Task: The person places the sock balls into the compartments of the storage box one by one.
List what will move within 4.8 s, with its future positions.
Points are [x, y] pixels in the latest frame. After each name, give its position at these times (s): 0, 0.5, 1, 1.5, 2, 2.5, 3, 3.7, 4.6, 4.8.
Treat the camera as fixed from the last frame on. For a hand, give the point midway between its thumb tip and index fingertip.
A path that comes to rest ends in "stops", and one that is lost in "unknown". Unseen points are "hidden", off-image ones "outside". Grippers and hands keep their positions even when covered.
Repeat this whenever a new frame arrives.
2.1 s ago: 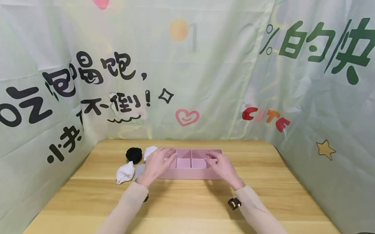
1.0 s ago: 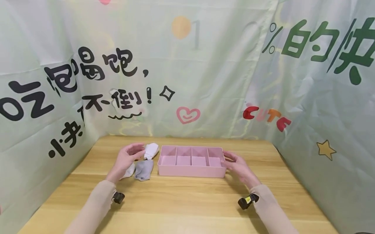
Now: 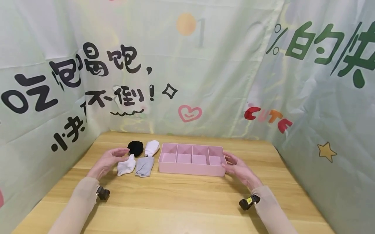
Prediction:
white sock ball: [127, 166] [127, 166] [128, 166] [126, 165] [130, 160] [137, 153] [145, 151] [160, 149] [166, 150] [167, 152]
left hand: [130, 155] [131, 160] [133, 163] [131, 160] [134, 153] [140, 149] [148, 145] [163, 145] [169, 146] [171, 147]

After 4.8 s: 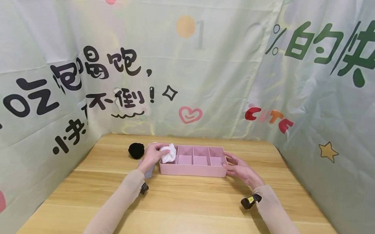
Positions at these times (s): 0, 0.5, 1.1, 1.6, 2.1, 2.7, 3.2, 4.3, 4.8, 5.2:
gray sock ball: [149, 172] [149, 172] [149, 172] [149, 172] [149, 172] [149, 172] [145, 169] [147, 162] [149, 155] [151, 151]
left hand: [171, 148] [175, 149] [172, 147] [164, 148] [154, 153] [150, 160] [148, 165] [148, 159] [152, 153] [153, 148]

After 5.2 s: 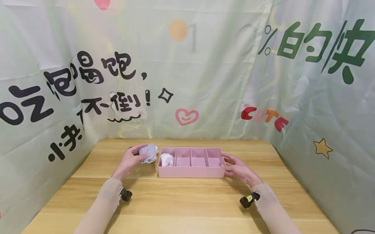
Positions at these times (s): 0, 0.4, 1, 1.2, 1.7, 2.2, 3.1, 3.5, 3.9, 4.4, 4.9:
gray sock ball: [148, 153] [151, 152] [164, 151] [167, 151] [175, 153] [182, 156] [183, 160] stops
left hand: [150, 151] [154, 150] [166, 149] [170, 149] [178, 150] [184, 152] [181, 150] [176, 148] [170, 147] [159, 147] [147, 146]

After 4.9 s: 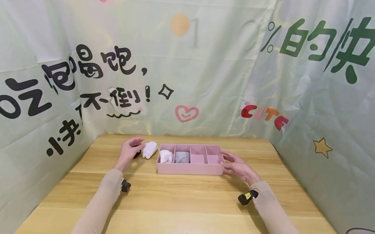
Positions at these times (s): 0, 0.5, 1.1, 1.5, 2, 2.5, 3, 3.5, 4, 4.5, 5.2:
black sock ball: [135, 152] [135, 152] [135, 152] [134, 150] [133, 151] [131, 153] [134, 150] [136, 147] [142, 147] [151, 147] [164, 144]
left hand: [146, 143] [137, 140] [137, 143] [138, 144] [137, 148] [134, 152] [137, 145] [139, 142] [145, 141] [154, 141] [168, 140]

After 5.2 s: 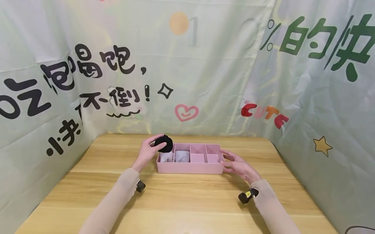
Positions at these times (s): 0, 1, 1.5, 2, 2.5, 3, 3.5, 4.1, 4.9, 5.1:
black sock ball: [164, 144] [182, 147] [189, 149] [194, 150] [196, 151] [197, 153] stops
left hand: [167, 139] [186, 145] [193, 146] [196, 146] [198, 147] [200, 148] [199, 148] [190, 144] [174, 144] [170, 145]

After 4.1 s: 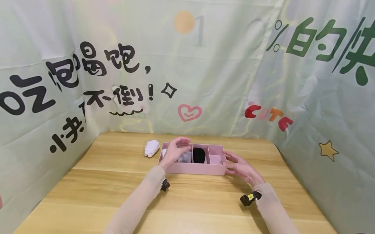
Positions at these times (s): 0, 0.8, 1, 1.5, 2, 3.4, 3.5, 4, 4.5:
left hand: [193, 145] [176, 144] [172, 145] [163, 146] [152, 141] [156, 145] [157, 146] [156, 148] [154, 147]

